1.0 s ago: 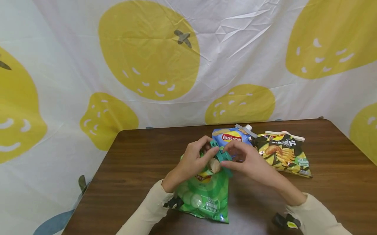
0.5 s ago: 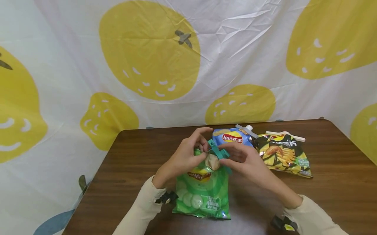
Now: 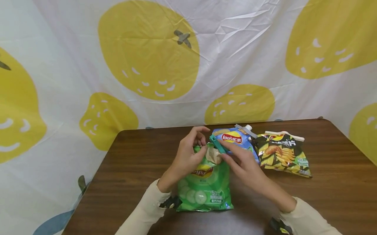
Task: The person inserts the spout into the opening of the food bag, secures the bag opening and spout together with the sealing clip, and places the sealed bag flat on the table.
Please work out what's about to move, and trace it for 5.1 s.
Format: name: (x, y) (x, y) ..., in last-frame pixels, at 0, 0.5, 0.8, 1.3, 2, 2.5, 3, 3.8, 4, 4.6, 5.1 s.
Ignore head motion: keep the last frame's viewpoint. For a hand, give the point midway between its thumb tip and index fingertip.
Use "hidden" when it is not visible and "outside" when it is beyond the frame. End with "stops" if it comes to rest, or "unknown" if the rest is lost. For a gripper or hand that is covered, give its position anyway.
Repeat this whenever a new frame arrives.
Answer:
green Lay's chip bag: (204, 181) (207, 183) (207, 181) (208, 181) (210, 186) stops
left hand: (208, 137) (212, 139) (209, 140) (210, 145) (218, 145) (218, 148) (217, 152) (220, 151) (220, 151) (216, 145) (215, 141)

